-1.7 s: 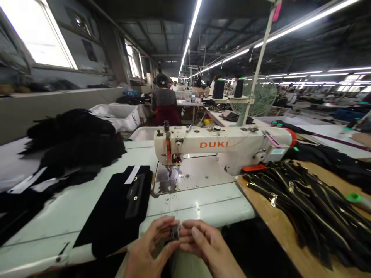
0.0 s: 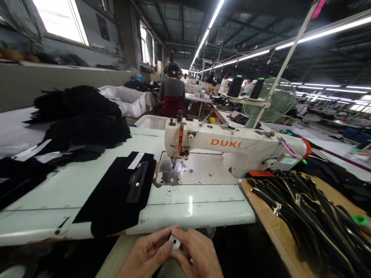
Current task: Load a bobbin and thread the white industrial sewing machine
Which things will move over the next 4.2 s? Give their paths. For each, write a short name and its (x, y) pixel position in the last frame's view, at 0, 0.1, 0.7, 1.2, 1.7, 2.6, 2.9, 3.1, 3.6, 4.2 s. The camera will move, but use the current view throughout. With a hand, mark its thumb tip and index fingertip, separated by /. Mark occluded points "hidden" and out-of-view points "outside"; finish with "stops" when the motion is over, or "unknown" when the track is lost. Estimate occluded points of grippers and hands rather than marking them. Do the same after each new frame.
silver bobbin with black thread: (174, 242) (172, 244) (180, 253) (189, 248) (192, 240) (198, 227) (187, 235) (179, 251) (181, 256) (174, 250)
metal bobbin case: hidden hidden hidden hidden hidden hidden (165, 241) (164, 245) (162, 257) (157, 249)
left hand: (175, 242)/(182, 227) (175, 243)/(182, 229) (185, 250)/(187, 246) (193, 246)/(192, 247) unknown
right hand: (170, 251)/(168, 237) (167, 254)/(168, 237) (199, 253)/(195, 261) unknown

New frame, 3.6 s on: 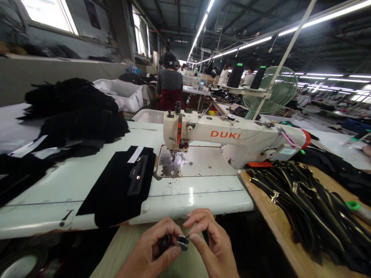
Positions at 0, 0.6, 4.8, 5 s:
silver bobbin with black thread: (182, 242) (175, 236) hidden hidden
metal bobbin case: (164, 242) (159, 236) hidden hidden
left hand: (181, 244)/(181, 248) (172, 237)/(175, 240) (281, 74)/(258, 86) (268, 78)/(247, 97)
right hand: (193, 236)/(190, 242) (213, 244)/(206, 252) unknown

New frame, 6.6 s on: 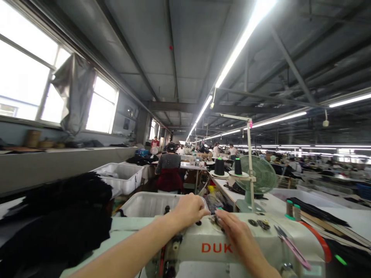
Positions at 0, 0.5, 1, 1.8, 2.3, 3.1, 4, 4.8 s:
pink thread snips: (293, 248) (293, 248) (293, 248) (293, 248) (293, 248) (293, 248) (250, 233) (224, 220)
left hand: (208, 212)/(200, 216) (208, 221)/(219, 223) (202, 218)/(220, 221) (202, 217)/(220, 225) (201, 218)/(221, 225) (208, 211)/(215, 215) (206, 224)/(203, 229) (212, 218)/(203, 219)
right hand: (221, 221)/(213, 213) (239, 223)/(230, 209) (225, 220)/(223, 219) (222, 214)/(220, 210) (222, 213)/(221, 209) (228, 216)/(219, 216) (249, 234)/(254, 241) (226, 227)/(226, 224)

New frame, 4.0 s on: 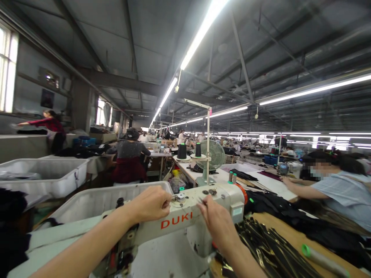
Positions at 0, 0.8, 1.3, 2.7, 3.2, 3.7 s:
silver bobbin with black thread: (181, 197) (181, 197) outside outside outside outside
pink thread snips: (202, 202) (180, 200) outside outside outside outside
left hand: (164, 206)/(161, 211) (169, 199)/(159, 203) outside outside unknown
right hand: (201, 203)/(204, 207) (182, 203)/(182, 201) outside outside outside outside

